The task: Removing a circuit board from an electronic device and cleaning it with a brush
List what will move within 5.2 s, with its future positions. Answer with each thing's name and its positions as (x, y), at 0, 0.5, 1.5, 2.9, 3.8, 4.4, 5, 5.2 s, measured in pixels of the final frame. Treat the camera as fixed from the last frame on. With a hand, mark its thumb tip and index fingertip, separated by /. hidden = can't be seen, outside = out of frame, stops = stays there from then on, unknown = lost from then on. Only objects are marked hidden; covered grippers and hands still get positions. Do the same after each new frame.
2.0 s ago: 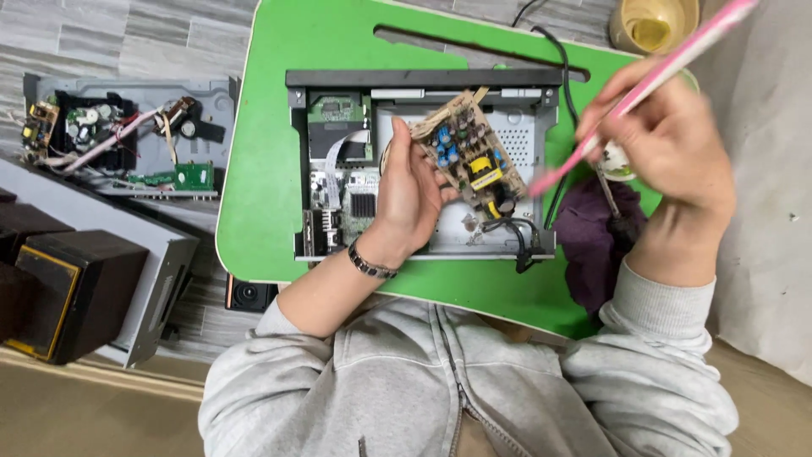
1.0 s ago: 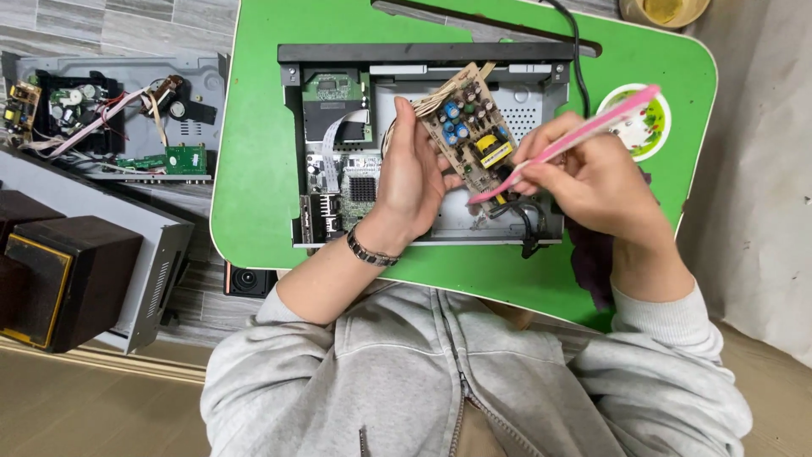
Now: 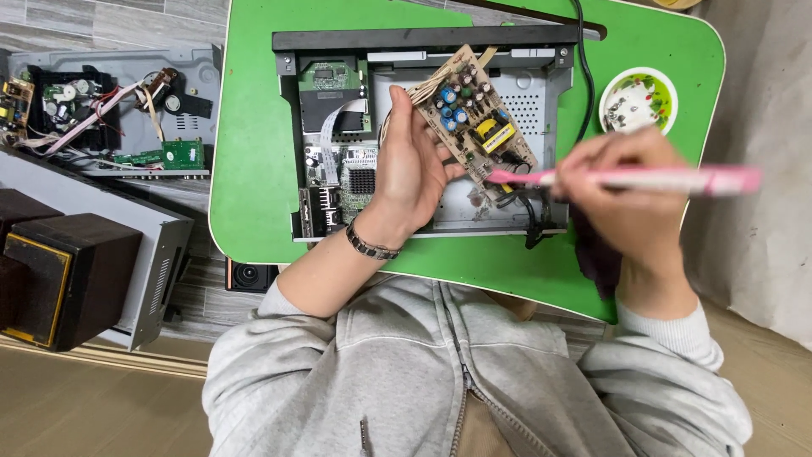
pink and white toothbrush: (624, 179) (501, 264) (484, 268) (490, 249) (470, 240) (515, 263) (511, 253) (476, 223)
brown circuit board with yellow transformer: (478, 124) (471, 127) (459, 132) (466, 131) (467, 137) (471, 134) (471, 134) (477, 135)
left hand: (393, 88)/(452, 89) (391, 88)/(437, 94) (378, 112)/(429, 106) (380, 109)/(434, 103) (383, 106)/(440, 94) (395, 108)/(432, 75) (380, 96)/(446, 96) (386, 102)/(445, 112)
right hand: (563, 171)/(599, 174) (489, 257)/(486, 263) (467, 273)/(475, 267) (468, 262)/(469, 248) (445, 254)/(447, 244) (502, 261)/(494, 257) (497, 272)/(491, 261) (460, 244)/(458, 237)

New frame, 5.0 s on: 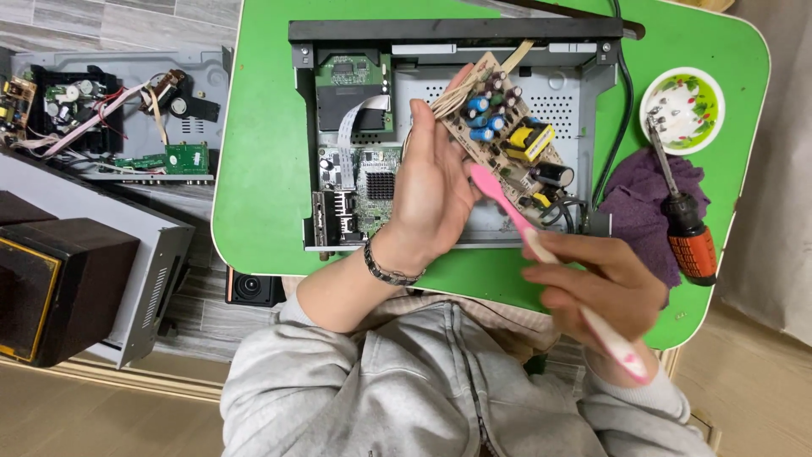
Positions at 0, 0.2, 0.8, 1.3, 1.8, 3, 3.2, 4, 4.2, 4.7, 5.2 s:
pink and white toothbrush: (556, 269) (516, 234) (543, 270) (555, 272) (545, 247) (547, 259) (590, 296) (610, 303) (638, 289) (664, 180) (677, 166)
left hand: (411, 89)/(479, 94) (416, 97)/(478, 111) (403, 84)/(485, 94) (444, 105)/(472, 66) (450, 128)/(477, 137) (432, 117)/(485, 107) (429, 116)/(485, 104) (428, 121)/(478, 105) (428, 118)/(480, 102) (430, 121)/(475, 112) (423, 123)/(459, 107)
right hand: (540, 291)/(531, 278) (495, 258)/(495, 250) (527, 272)/(522, 268) (548, 270)/(527, 259) (536, 252)/(534, 251) (537, 270)/(534, 258) (571, 316)/(561, 290) (636, 303)/(595, 311) (671, 262)/(643, 292) (654, 179)/(671, 170) (683, 165)/(691, 148)

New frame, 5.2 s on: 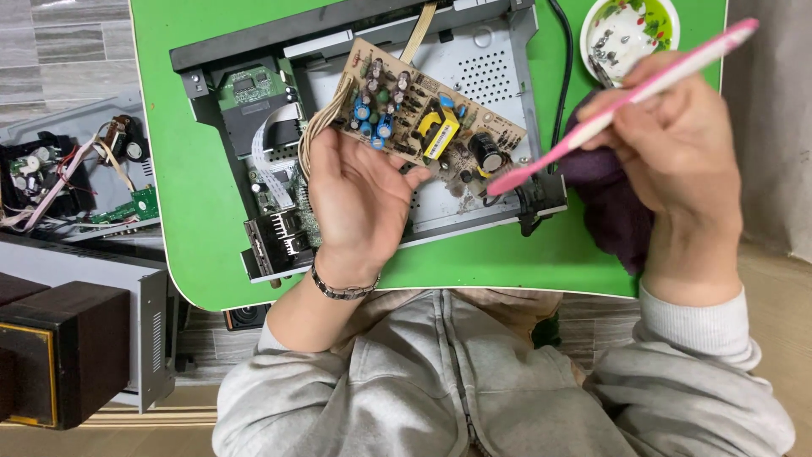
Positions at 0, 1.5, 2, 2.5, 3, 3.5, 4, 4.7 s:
pink and white toothbrush: (622, 107) (606, 255) (585, 193) (583, 232) (577, 278) (582, 288) (560, 245) (523, 222)
left hand: (333, 126)/(365, 100) (341, 122)/(379, 114) (328, 126)/(368, 88) (349, 118)/(391, 100) (338, 121)/(380, 93) (331, 125)/(361, 141) (334, 123)/(363, 108) (330, 127)/(372, 103)
right hand: (627, 105)/(633, 83) (595, 247)/(601, 231) (596, 224)/(580, 214) (603, 288)/(591, 237) (604, 320)/(572, 283) (585, 318)/(576, 297) (571, 270)/(563, 257) (519, 263)/(506, 241)

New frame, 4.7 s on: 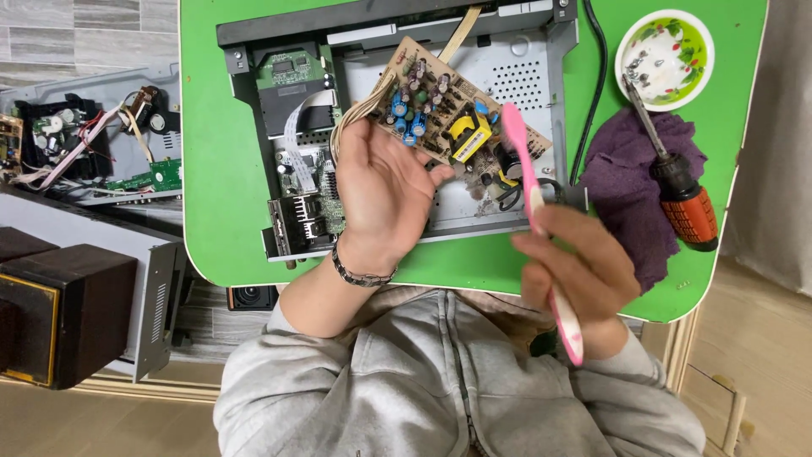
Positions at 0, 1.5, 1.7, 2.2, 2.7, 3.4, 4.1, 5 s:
pink and white toothbrush: (542, 231) (796, 284) (737, 280) (737, 289) (727, 232) (600, 18) (585, 48) (602, 58)
left hand: (361, 118)/(404, 99) (364, 125)/(384, 146) (363, 125)/(392, 107) (363, 121)/(395, 88) (365, 114)/(398, 98) (375, 124)/(406, 101) (378, 115)/(418, 85) (382, 119)/(418, 80)
right hand: (534, 271)/(522, 248) (750, 269)/(749, 259) (707, 269)/(703, 292) (705, 278)/(726, 325) (768, 260)/(732, 255) (577, 9)/(583, 16) (612, 4)/(622, 9) outside/(640, 21)

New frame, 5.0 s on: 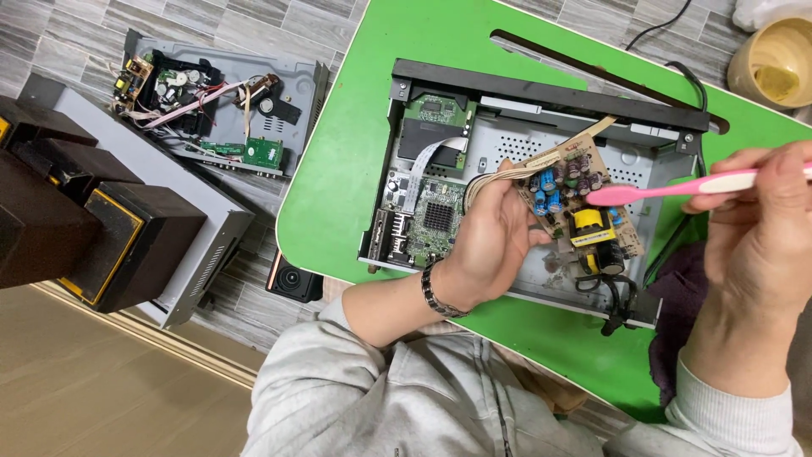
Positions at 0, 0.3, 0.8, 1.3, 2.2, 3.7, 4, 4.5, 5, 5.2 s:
pink and white toothbrush: (710, 185) (695, 196) (694, 191) (739, 173) (751, 168) (713, 145) (709, 151) (736, 137) (743, 320) (557, 445)
left hand: (505, 174)/(543, 152) (506, 171)/(550, 156) (506, 174)/(548, 160) (501, 175)/(535, 160) (496, 179)/(526, 162) (501, 177)/(523, 153) (503, 177)/(535, 155) (499, 176)/(530, 156) (493, 176)/(515, 177) (497, 175)/(530, 159)
right hand: (786, 154)/(755, 167) (736, 169)/(732, 175) (736, 168)/(737, 167) outside/(787, 157) outside/(809, 147) (768, 111)/(768, 121) (744, 125)/(738, 128) outside/(798, 119) (761, 321)/(779, 323) (577, 456)/(561, 437)

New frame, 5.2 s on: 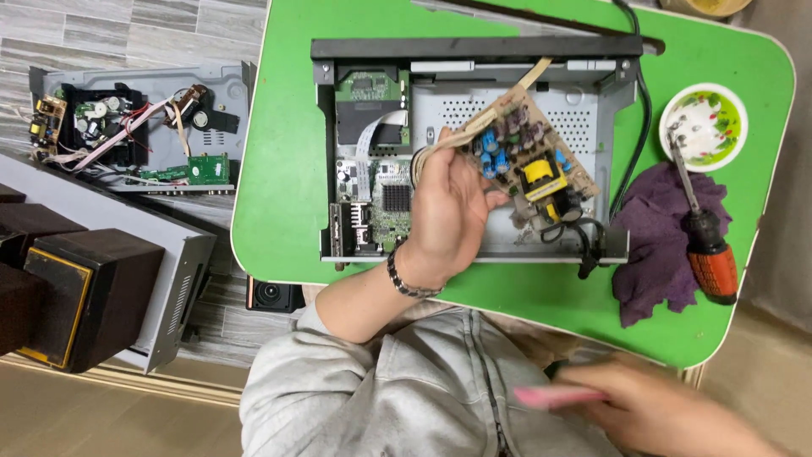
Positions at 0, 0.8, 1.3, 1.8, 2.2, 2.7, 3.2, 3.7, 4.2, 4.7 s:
pink and white toothbrush: (561, 396) (451, 322) (491, 347) (469, 337) (489, 308) (494, 353) (592, 99) (456, 91) (539, 127) (681, 88)
brown circuit board with yellow transformer: (529, 160) (527, 156) (516, 147) (505, 165) (505, 165) (505, 165) (505, 165) (522, 166) (557, 187) (548, 180)
left hand: (445, 144)/(475, 121) (446, 139)/(470, 120) (454, 124)/(485, 116) (440, 334)/(428, 299) (450, 377)/(439, 340) (425, 354)/(432, 329) (407, 356)/(404, 342) (394, 315)/(392, 327) (522, 84)/(570, 78) (519, 222)/(573, 113)
right hand: (581, 403)/(564, 388) (452, 345)/(457, 327) (496, 378)/(494, 354) (452, 349)/(450, 332) (469, 321)/(469, 304) (499, 370)/(485, 335) (565, 148)/(544, 140) (483, 124)/(489, 117) (585, 112)/(538, 108) (695, 58)/(668, 82)

